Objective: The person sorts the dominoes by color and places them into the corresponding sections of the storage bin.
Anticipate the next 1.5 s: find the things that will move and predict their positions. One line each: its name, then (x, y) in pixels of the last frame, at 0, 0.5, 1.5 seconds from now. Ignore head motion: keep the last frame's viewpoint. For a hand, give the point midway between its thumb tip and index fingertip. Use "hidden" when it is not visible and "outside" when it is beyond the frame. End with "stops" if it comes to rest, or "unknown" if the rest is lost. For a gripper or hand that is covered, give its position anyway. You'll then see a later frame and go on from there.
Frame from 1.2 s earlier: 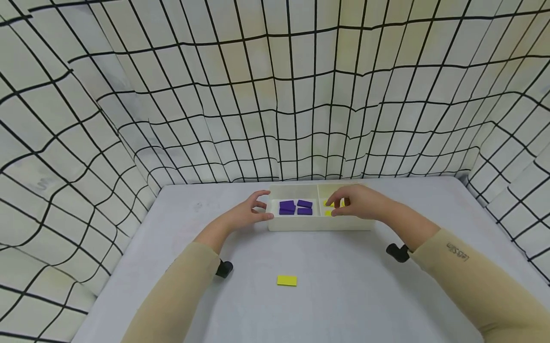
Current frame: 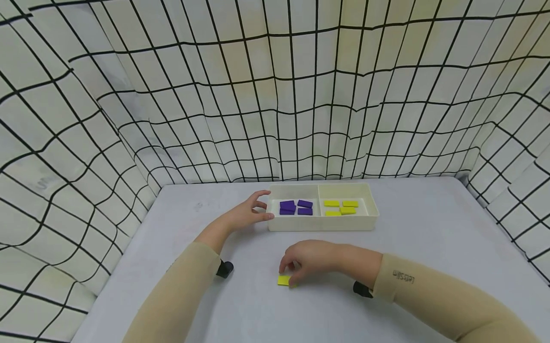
yellow domino: (285, 280) (287, 280) (315, 236)
right hand: (275, 278) (271, 282) (296, 241)

